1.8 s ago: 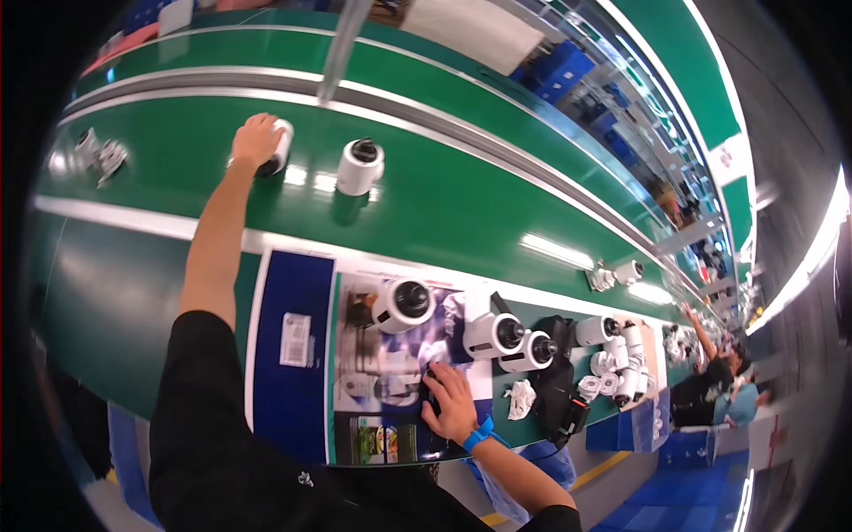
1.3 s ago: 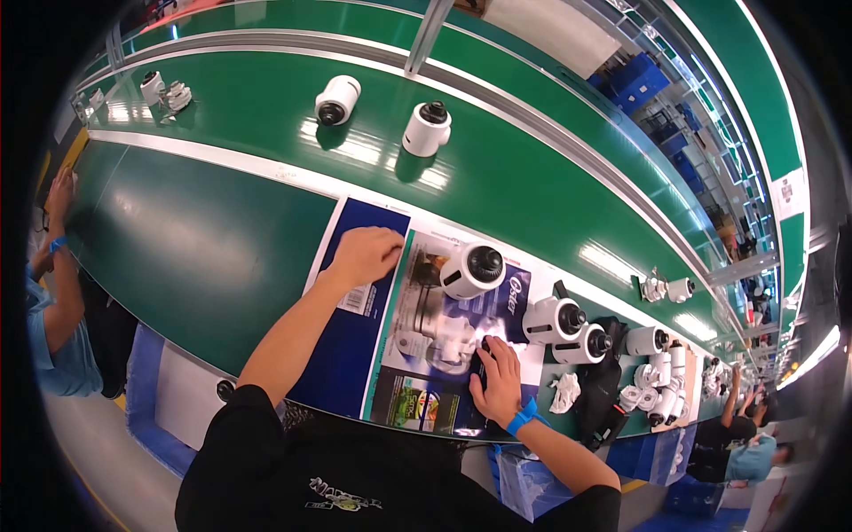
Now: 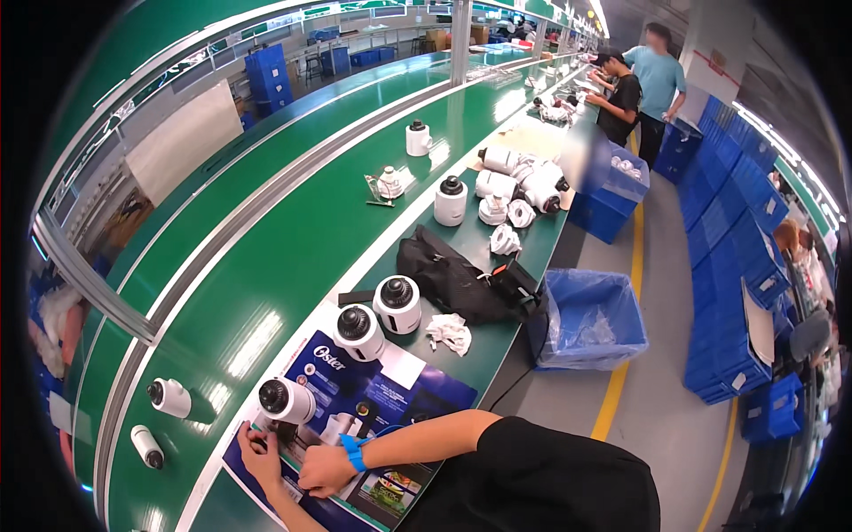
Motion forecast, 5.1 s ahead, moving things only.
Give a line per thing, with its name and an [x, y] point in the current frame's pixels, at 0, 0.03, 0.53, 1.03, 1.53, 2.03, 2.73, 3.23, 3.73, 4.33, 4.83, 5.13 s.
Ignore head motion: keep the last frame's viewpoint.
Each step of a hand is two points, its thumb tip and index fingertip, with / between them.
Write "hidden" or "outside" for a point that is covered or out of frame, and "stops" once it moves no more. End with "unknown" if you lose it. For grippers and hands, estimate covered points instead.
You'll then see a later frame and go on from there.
white cylindrical housing with black cap: [286, 400] [286, 400] [286, 406] [288, 402] [289, 403] [289, 402] [289, 401] [288, 397] [290, 399] [290, 399] [295, 393] [339, 366]
left hand: [273, 435]/[250, 424] [279, 436]/[248, 420] [315, 418]/[263, 389] [319, 418]/[266, 389] [321, 419]/[268, 388] [322, 419]/[269, 387] [319, 418]/[266, 386] [318, 416]/[267, 386] [322, 421]/[271, 386] [322, 417]/[273, 383] [324, 411]/[275, 381] [354, 413]/[334, 393]
right hand: [317, 495]/[317, 483] [318, 495]/[318, 483] [321, 495]/[322, 484] [323, 492]/[323, 479] [323, 492]/[323, 481] [322, 493]/[322, 480] [323, 493]/[321, 480] [322, 492]/[322, 481] [322, 492]/[322, 481] [322, 491]/[322, 479] [298, 466]/[305, 463] [324, 482]/[321, 476]

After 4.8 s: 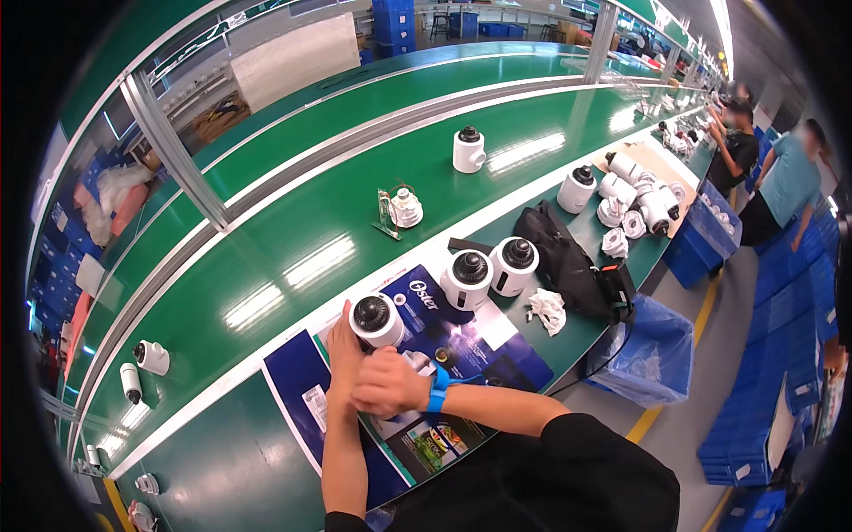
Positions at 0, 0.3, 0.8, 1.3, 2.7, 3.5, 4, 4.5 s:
white cylindrical housing with black cap: [377, 321] [436, 306] [455, 317] stops
white motor assembly with wired circuit boards: [405, 209] [405, 209] [405, 209] [405, 209] [368, 328] [355, 346] stops
white cylindrical housing with black cap: [469, 150] [469, 150] [469, 150] [469, 150] [469, 150] [375, 168] [345, 384] [253, 421]
left hand: [391, 349]/[349, 304] [424, 361]/[411, 334] [417, 357]/[410, 348] [324, 318]/[310, 309] [419, 335]/[411, 278] [335, 189]/[306, 173] [322, 420]/[296, 372] [319, 384]/[261, 368]
right hand: [352, 397]/[363, 395] [368, 421]/[369, 414] [365, 420]/[365, 412] [352, 399]/[364, 396] [346, 421]/[353, 414] [348, 421]/[353, 416] [362, 422]/[362, 402] [365, 373]/[355, 361]

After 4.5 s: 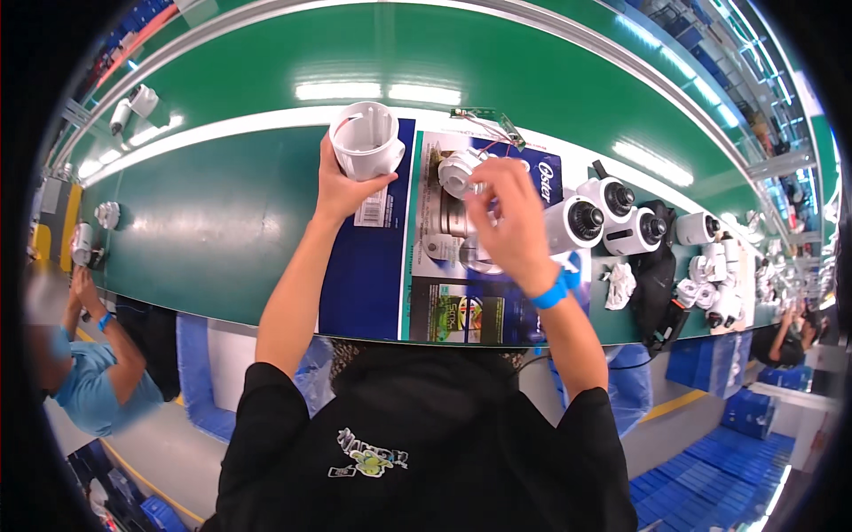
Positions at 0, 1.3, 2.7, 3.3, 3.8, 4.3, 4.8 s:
white motor assembly with wired circuit boards: [461, 174] [481, 228] [454, 183] stops
white cylindrical housing with black cap: [366, 141] [343, 162] [399, 202] [408, 198] [425, 209] stops
left hand: [393, 177]/[347, 122] [406, 194]/[373, 124] [403, 227]/[411, 161] [387, 212]/[395, 159] [395, 214]/[407, 170] stops
right hand: [469, 200]/[474, 181] [510, 159]/[512, 142] [443, 230]/[436, 213] [434, 240]/[421, 229] [436, 240]/[425, 227] [417, 241]/[424, 241] [442, 237]/[455, 225]

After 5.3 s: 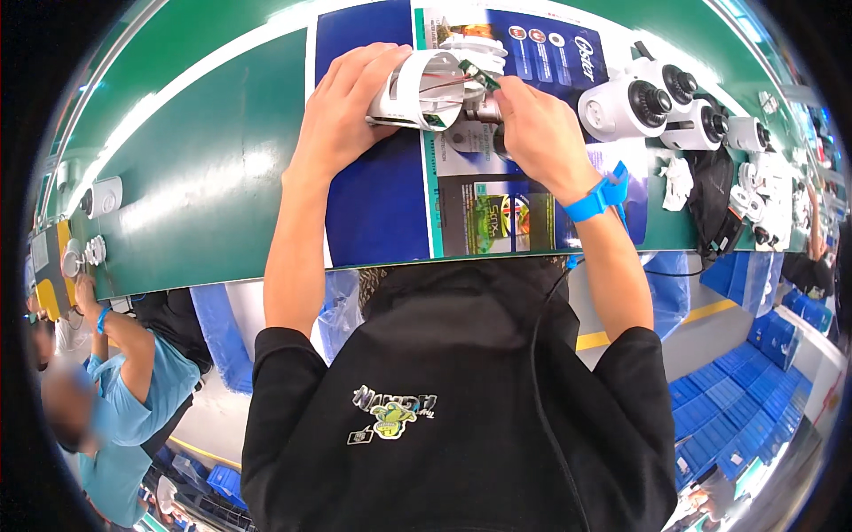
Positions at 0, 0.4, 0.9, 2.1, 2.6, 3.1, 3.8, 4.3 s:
white motor assembly with wired circuit boards: [475, 57] [476, 57] [475, 55] [476, 59] [477, 62] [493, 63] [497, 85] [500, 104]
white cylindrical housing with black cap: [417, 90] [418, 92] [418, 91] [425, 102] [434, 105] [437, 100] [446, 118] [440, 116]
left hand: [393, 114]/[408, 52] [394, 115]/[409, 50] [393, 115]/[413, 53] [399, 123]/[422, 63] [413, 123]/[433, 66] [419, 122]/[439, 64] [421, 137]/[458, 84] [417, 140]/[446, 77]
right hand: [496, 100]/[499, 93] [493, 100]/[496, 95] [503, 93]/[507, 87] [501, 117]/[488, 6] [466, 103]/[443, 27] [482, 78]/[487, 0] [458, 138]/[486, 10] [462, 147]/[448, 50]

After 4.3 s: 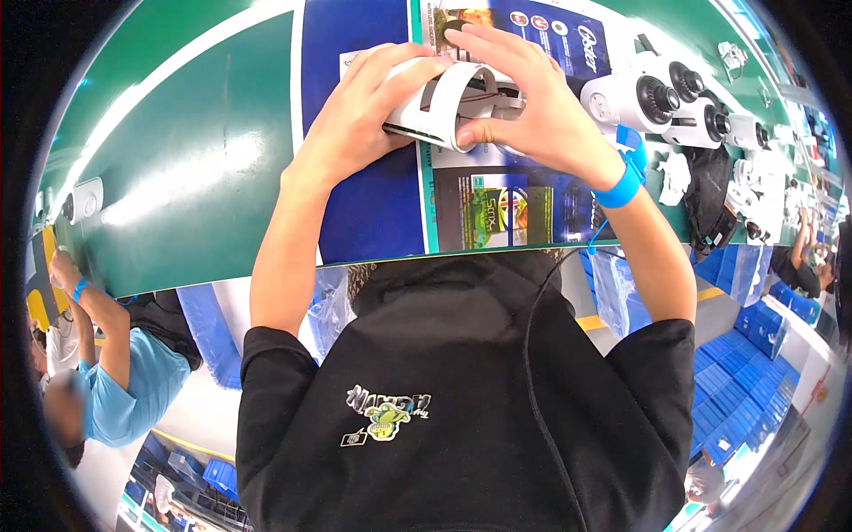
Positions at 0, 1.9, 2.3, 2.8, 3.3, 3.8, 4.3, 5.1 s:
white motor assembly with wired circuit boards: [503, 93] [502, 139] [504, 134] [523, 146] [501, 134] [508, 128] [533, 137] [414, 119]
white cylindrical housing with black cap: [437, 104] [413, 91] [431, 91] [429, 90] [435, 131] [442, 140] [485, 145] [442, 132]
left hand: [410, 129]/[446, 64] [408, 122]/[406, 48] [413, 113]/[435, 54] [415, 124]/[422, 44] [431, 171]/[456, 78] [436, 182]/[470, 79] [482, 209]/[486, 86] [484, 152]/[503, 36]
right hand: [460, 137]/[449, 34] [535, 179]/[525, 108] [531, 108]/[519, 125] [552, 181]/[521, 145] [537, 187]/[518, 200] [539, 188]/[517, 178] [457, 222]/[467, 135] [416, 166]/[469, 87]

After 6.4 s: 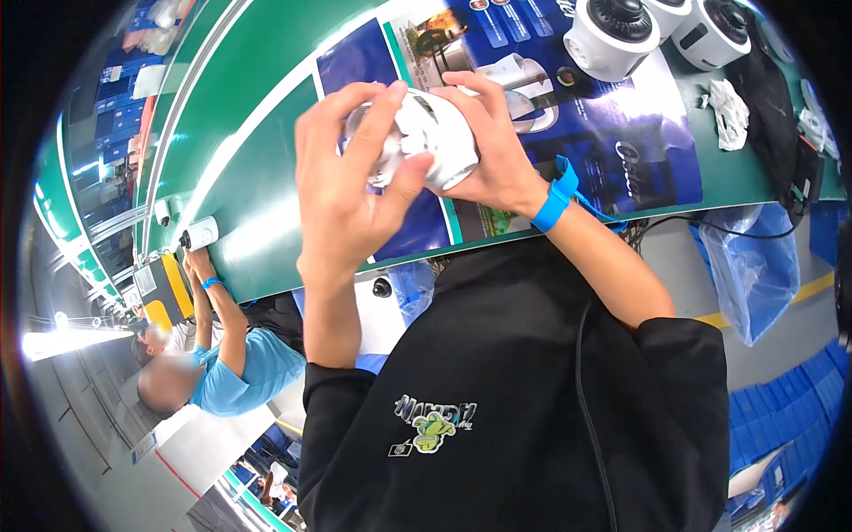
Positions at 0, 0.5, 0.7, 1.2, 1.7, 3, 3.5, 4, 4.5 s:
white motor assembly with wired circuit boards: [386, 140] [386, 149] [390, 150] [416, 93] [443, 78] hidden hidden hidden hidden
white cylindrical housing with black cap: [438, 140] [437, 145] [439, 145] [432, 170] [304, 208] outside outside outside outside
left hand: [433, 160]/[403, 93] [420, 162]/[375, 96] [429, 171]/[376, 99] [257, 176]/[318, 33] [493, 167]/[432, 47] outside outside [483, 33]/[472, 20] [486, 40]/[478, 24]
right hand: [429, 179]/[433, 95] [428, 176]/[429, 100] [426, 178]/[429, 100] [483, 185]/[415, 138] [581, 99]/[474, 76] [507, 150]/[506, 140] [520, 143]/[519, 133] [528, 136]/[527, 129] [519, 152]/[520, 146]

